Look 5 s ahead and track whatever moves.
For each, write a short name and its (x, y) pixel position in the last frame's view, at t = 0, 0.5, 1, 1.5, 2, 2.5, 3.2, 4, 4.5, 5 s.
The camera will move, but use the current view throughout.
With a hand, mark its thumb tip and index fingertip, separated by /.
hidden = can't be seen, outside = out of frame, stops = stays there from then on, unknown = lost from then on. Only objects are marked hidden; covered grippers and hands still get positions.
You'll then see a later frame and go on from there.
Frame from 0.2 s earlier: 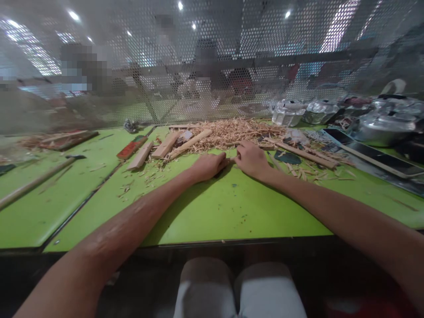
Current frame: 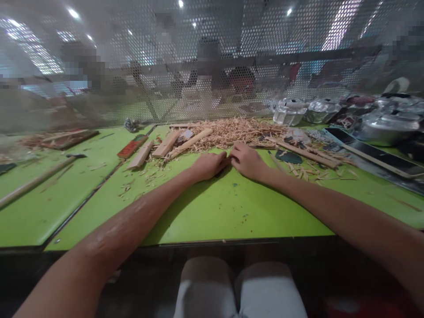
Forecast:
right hand: (231, 157)/(228, 159) (237, 153)/(236, 155) (233, 155)/(232, 157) (229, 157)/(227, 161) (236, 154)/(234, 158) (232, 155)/(229, 160) (234, 153)/(233, 158) (233, 154)/(232, 159) (232, 155)/(232, 159) (229, 156)/(228, 161)

